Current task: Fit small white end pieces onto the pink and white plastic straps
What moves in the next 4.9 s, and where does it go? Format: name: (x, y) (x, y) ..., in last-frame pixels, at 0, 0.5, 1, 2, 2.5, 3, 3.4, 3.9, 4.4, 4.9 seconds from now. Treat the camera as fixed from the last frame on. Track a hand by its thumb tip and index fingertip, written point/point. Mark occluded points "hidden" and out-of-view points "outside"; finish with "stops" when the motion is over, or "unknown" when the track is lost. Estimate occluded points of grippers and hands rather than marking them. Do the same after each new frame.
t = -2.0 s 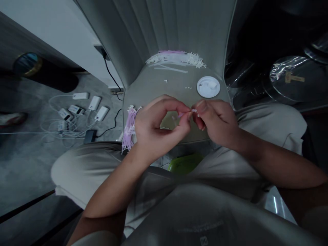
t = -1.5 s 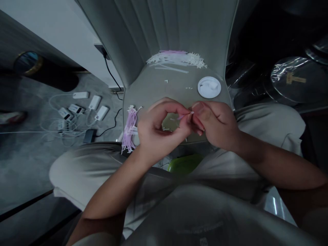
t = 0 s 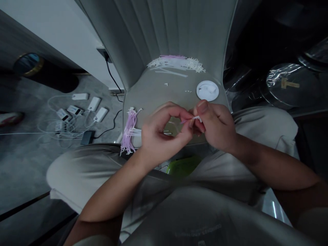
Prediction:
pink and white plastic strap: (191, 120) (187, 120) (188, 118) (188, 119) (185, 119) (184, 119) (189, 109) (163, 101) (169, 117) (203, 86)
left hand: (195, 123)/(192, 122) (195, 122)/(192, 120) (193, 121)/(191, 119) (192, 122)/(191, 121) (192, 120)/(190, 121) (191, 120)/(189, 120) (188, 113)/(190, 110) (167, 106)/(166, 98) (169, 107)/(167, 103) (191, 110)/(193, 110)
right hand: (202, 102)/(203, 129) (197, 103)/(200, 129) (200, 102)/(202, 128) (199, 101)/(200, 129) (197, 101)/(198, 129) (195, 102)/(197, 128) (200, 91)/(197, 119) (194, 89)/(198, 108) (167, 139)/(164, 139) (194, 94)/(189, 101)

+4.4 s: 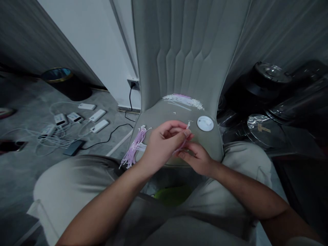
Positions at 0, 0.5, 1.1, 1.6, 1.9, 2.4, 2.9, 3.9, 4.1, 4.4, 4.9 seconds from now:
pink and white plastic strap: (184, 137) (206, 122) (206, 128) (202, 130) (203, 128) (202, 128) (209, 126) (212, 122) (214, 117) (215, 113) (220, 109)
left hand: (190, 131)/(187, 128) (198, 135)/(198, 135) (199, 140)/(201, 141) (197, 137)/(199, 139) (197, 135)/(198, 138) (197, 136)/(199, 139) (195, 134)/(194, 137) (196, 133)/(195, 135) (177, 115)/(177, 115) (175, 111)/(174, 111) (177, 110)/(177, 109)
right hand: (178, 153)/(175, 153) (200, 125)/(196, 129) (206, 124)/(201, 131) (205, 123)/(198, 131) (201, 126)/(197, 132) (200, 128)/(195, 133) (203, 126)/(202, 128) (201, 126)/(199, 130) (204, 122)/(203, 124) (206, 118)/(206, 119) (210, 113)/(210, 114)

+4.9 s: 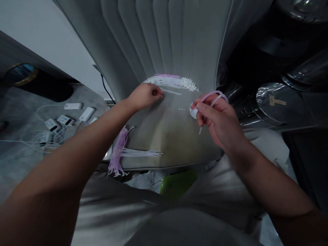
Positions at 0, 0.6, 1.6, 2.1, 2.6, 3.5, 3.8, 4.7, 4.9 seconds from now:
pink and white plastic strap: (213, 94) (197, 105) hidden hidden (190, 185) (172, 197) (160, 198) hidden hidden
small white end piece: (160, 107) (156, 124) hidden hidden (144, 194) (138, 202) (133, 205) (133, 206) (129, 210)
left hand: (161, 98)/(162, 96) (155, 127)/(156, 123) unknown
right hand: (198, 104)/(198, 105) (184, 119)/(182, 115) unknown

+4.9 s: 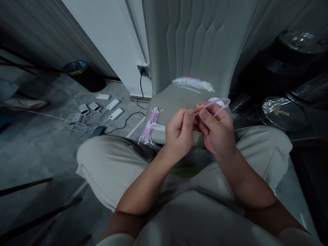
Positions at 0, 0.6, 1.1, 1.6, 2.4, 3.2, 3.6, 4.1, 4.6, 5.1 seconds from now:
right hand: (200, 109)/(199, 110) (199, 109)/(198, 110) (198, 108)/(196, 110) (196, 107)/(194, 109) (195, 110)/(194, 112) stops

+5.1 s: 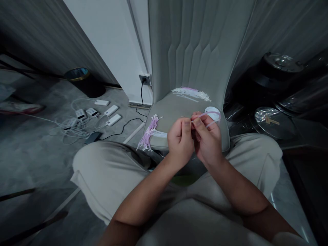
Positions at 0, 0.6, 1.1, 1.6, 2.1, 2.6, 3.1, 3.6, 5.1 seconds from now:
left hand: (188, 119)/(193, 132) (188, 120)/(194, 133) (189, 119)/(196, 133) (189, 118)/(193, 133) (188, 118)/(193, 133) (188, 119)/(193, 133) (185, 118)/(191, 132) (185, 118)/(191, 131) (187, 119)/(194, 125)

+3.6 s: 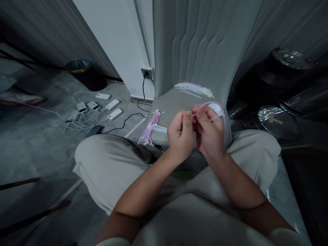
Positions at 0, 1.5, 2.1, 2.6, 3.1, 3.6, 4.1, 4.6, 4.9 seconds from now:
pink and white plastic strap: (214, 103) (217, 106) (216, 106) (217, 108) (220, 109) (222, 108) (218, 106) (217, 108) (222, 105)
left hand: (190, 112)/(194, 126) (191, 113)/(198, 120) (189, 112)/(196, 122) (191, 110)/(199, 118) (192, 113)/(197, 126) (192, 112)/(198, 124) (190, 109)/(196, 121) (192, 110)/(196, 120) (193, 111)/(194, 126)
right hand: (197, 109)/(195, 112) (199, 111)/(198, 113) (199, 110)/(197, 112) (199, 112)/(198, 113) (204, 112)/(201, 112) (204, 111)/(202, 111) (200, 109)/(197, 111) (198, 110)/(196, 111) (204, 108)/(201, 110)

